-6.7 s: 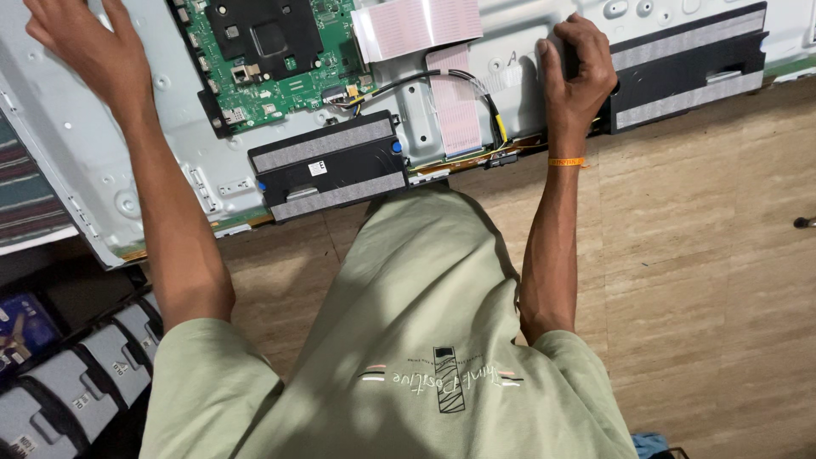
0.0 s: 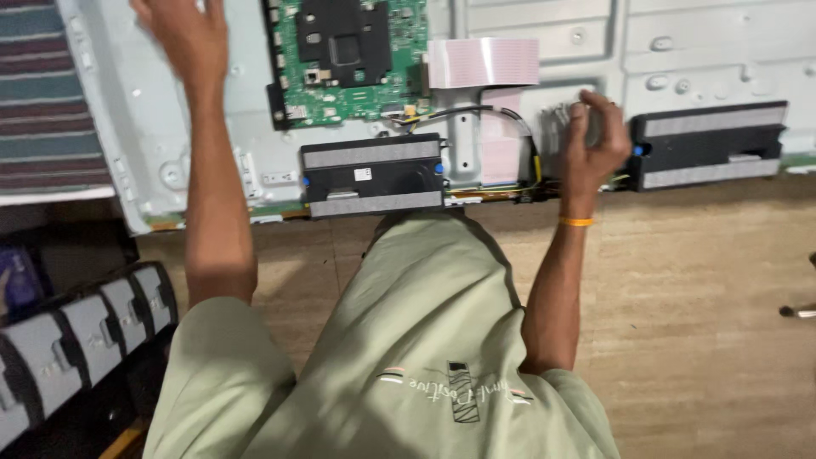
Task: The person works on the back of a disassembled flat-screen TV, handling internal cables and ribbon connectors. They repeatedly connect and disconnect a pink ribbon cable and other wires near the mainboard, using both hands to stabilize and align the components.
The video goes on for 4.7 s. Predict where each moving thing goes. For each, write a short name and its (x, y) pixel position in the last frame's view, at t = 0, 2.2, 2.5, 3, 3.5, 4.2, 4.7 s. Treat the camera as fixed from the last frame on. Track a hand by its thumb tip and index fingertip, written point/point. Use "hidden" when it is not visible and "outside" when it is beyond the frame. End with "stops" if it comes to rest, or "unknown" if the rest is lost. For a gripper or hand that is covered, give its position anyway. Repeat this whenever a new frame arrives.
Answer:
right hand: (582, 104)/(585, 93) (521, 199)/(523, 188) (520, 200)/(521, 191) (526, 207)/(527, 191) (517, 206)/(527, 192) (513, 200)/(541, 192) (520, 205)/(550, 194)

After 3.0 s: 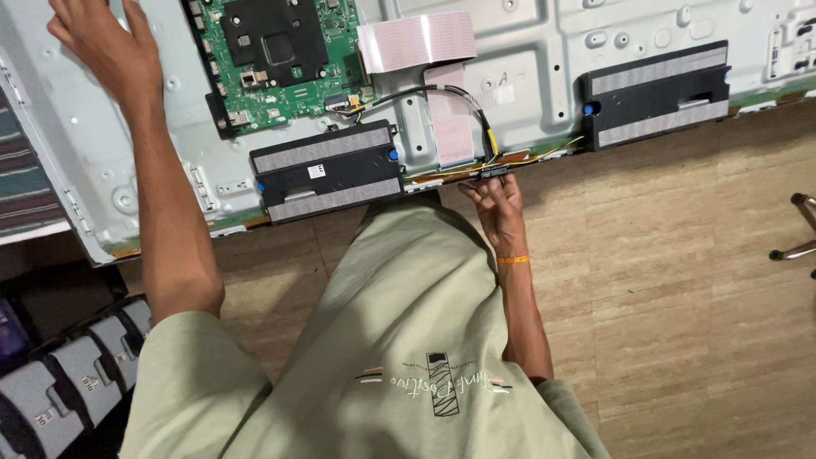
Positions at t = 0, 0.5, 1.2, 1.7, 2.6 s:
right hand: (493, 182)/(493, 166) (485, 182)/(494, 167) (477, 176)/(504, 164) (485, 180)/(512, 164) (485, 162)/(487, 143)

